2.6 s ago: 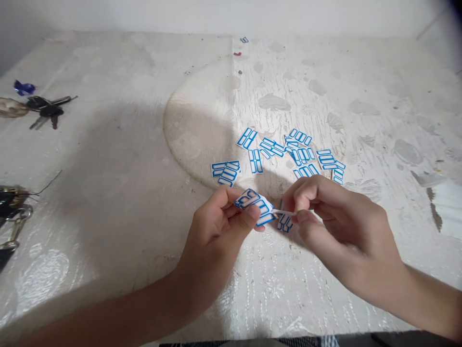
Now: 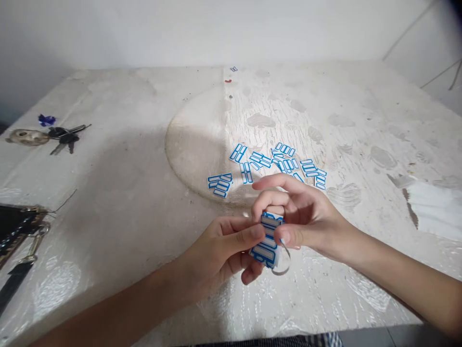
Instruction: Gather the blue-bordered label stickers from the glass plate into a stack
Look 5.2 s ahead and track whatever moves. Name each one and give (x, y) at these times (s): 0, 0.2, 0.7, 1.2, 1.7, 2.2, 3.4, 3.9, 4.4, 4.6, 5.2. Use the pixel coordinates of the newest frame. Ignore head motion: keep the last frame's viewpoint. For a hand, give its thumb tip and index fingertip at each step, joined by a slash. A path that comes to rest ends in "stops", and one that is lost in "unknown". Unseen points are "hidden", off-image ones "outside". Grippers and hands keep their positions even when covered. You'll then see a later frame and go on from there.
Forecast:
stack of blue-bordered label stickers: (268, 239) (268, 233) (268, 229) (270, 230) (270, 239) (271, 244) (260, 231) (260, 229) (259, 231) (258, 230) (267, 231)
thin white paper strip: (284, 267) (283, 260) (298, 235) (310, 249) (304, 256) (302, 269) (272, 220) (274, 218) (273, 224) (275, 230) (284, 239)
left hand: (267, 226)/(271, 246) (262, 220)/(277, 248) (273, 246)/(286, 236) (264, 234)/(285, 242) (268, 251)/(294, 249) (267, 252)/(292, 260) (263, 231)/(277, 232) (263, 231)/(278, 227) (267, 231)/(265, 246) (266, 231)/(273, 243) (261, 221)/(287, 240)
right hand: (274, 240)/(260, 192) (275, 232)/(263, 189) (282, 223)/(272, 216) (289, 235)/(282, 235) (288, 245)/(284, 242) (287, 255)/(281, 249) (262, 214)/(257, 219) (262, 211)/(255, 219) (261, 213)/(255, 224) (265, 215)/(256, 224) (276, 226)/(275, 221)

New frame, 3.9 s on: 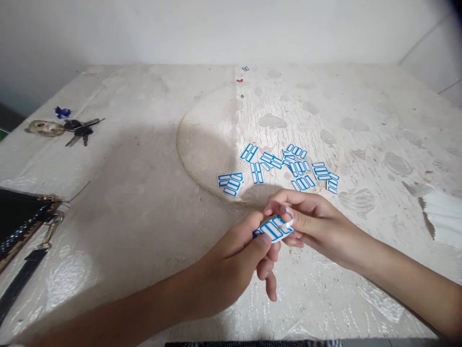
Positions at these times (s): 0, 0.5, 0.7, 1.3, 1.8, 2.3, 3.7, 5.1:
stack of blue-bordered label stickers: (274, 228) (273, 230) (272, 229) (284, 230) (282, 225) (287, 232) (296, 253) (241, 231)
thin white paper strip: (290, 218) (289, 224) (291, 230) (303, 240) (301, 239) (308, 247) (290, 282) (287, 217)
left hand: (277, 231)/(292, 227) (281, 231)/(279, 246) (281, 231)/(288, 244) (280, 220)/(304, 241) (271, 217)/(310, 244) (295, 246)/(308, 267) (279, 224)/(321, 265) (287, 236)/(262, 202)
right hand: (278, 210)/(269, 218) (277, 213)/(269, 224) (281, 214)/(271, 223) (293, 226)/(293, 221) (294, 218)/(294, 213) (297, 219)/(297, 219) (301, 250)/(296, 241) (283, 227)/(285, 242)

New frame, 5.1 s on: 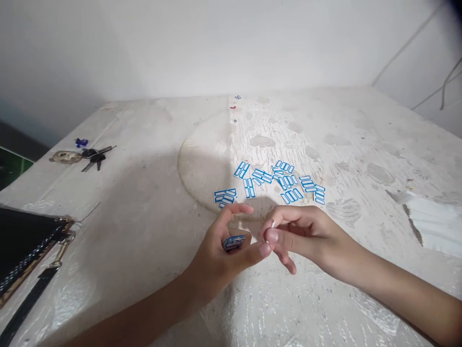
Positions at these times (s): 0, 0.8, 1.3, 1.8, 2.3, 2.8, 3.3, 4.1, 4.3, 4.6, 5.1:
thin white paper strip: (271, 228) (276, 239) (273, 236) (260, 247) (256, 226) (265, 239) (261, 235) (259, 242) stops
left hand: (271, 245)/(253, 216) (277, 265)/(282, 243) (267, 255)/(273, 244) (263, 246)/(262, 252) (256, 232)/(245, 244) (267, 242)/(262, 248) (267, 239)/(264, 247) (269, 246)/(262, 250) (268, 243)/(262, 249) (270, 249)/(265, 249) (270, 244)/(266, 248)
right hand: (266, 236)/(269, 250) (265, 248)/(262, 257) (262, 240)/(254, 262) (261, 251)/(254, 272) (266, 235)/(257, 227) (268, 238)/(265, 240) (266, 233)/(267, 240) (264, 235)/(264, 235) (265, 241)/(260, 245) (269, 239)/(269, 248) (264, 245)/(265, 247)

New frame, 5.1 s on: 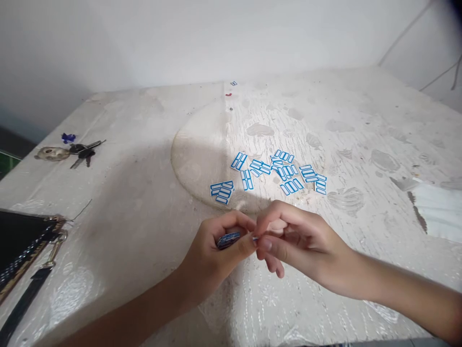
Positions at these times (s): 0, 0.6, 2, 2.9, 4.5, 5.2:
left hand: (268, 239)/(264, 243) (267, 245)/(257, 255) (271, 241)/(272, 250) (255, 221)/(231, 258) (244, 202)/(227, 243) (251, 224)/(239, 248)
right hand: (261, 240)/(262, 242) (267, 249)/(265, 256) (266, 239)/(251, 241) (258, 242)/(249, 207) outside outside

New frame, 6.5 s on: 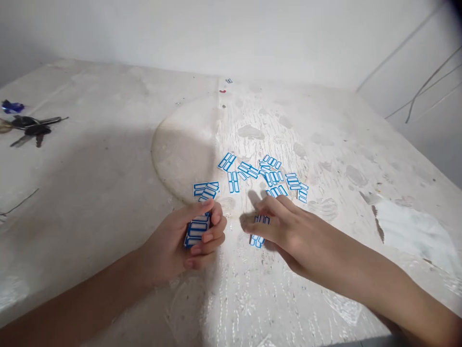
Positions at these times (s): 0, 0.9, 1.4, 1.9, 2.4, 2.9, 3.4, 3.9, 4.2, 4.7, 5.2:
stack of blue-bordered label stickers: (198, 230) (217, 272) (220, 289) (220, 290) (220, 285) (222, 289) (220, 277) (223, 277) (225, 284) (239, 263) (242, 262)
small bunch of blue-bordered label stickers: (258, 231) (248, 263) (233, 281) (235, 271) (237, 262) hidden hidden hidden hidden hidden hidden
left hand: (214, 201)/(214, 223) (231, 221)/(270, 265) (235, 232)/(264, 307) (230, 222)/(245, 294) (227, 220)/(235, 295) (230, 222)/(240, 291) (230, 225)/(253, 272) (234, 231)/(229, 285) (231, 227)/(239, 287) (235, 230)/(259, 266) (242, 240)/(260, 262)
right hand: (280, 232)/(248, 230) (254, 261)/(241, 258) (243, 276)/(221, 282) (248, 277)/(217, 275) (248, 249)/(242, 253) (243, 275)/(216, 281) (264, 212)/(247, 215) (246, 265)/(236, 261) (246, 285)/(241, 268) (255, 255)/(257, 247) (252, 250)/(241, 236)

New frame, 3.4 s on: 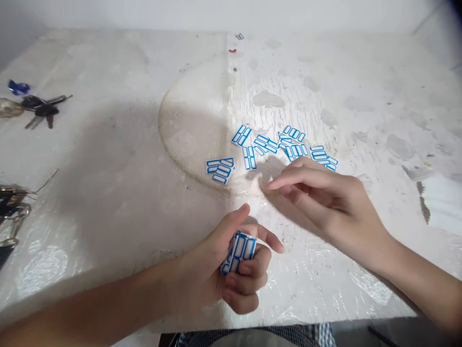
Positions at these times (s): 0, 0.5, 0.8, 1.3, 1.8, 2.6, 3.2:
stack of blue-bordered label stickers: (240, 254) (243, 253) (245, 261) (261, 240) (265, 240) stops
left hand: (247, 202)/(276, 249) (253, 208)/(250, 261) (249, 203)/(260, 263) (254, 207)/(285, 244) (264, 217)/(284, 239) (266, 223)/(285, 255) (277, 227)/(301, 254)
right hand: (289, 187)/(268, 190) (268, 242)/(257, 239) (268, 262)/(263, 246) (279, 232)/(283, 225) (276, 227)/(264, 212) (278, 233)/(258, 204) (257, 258)/(247, 206)

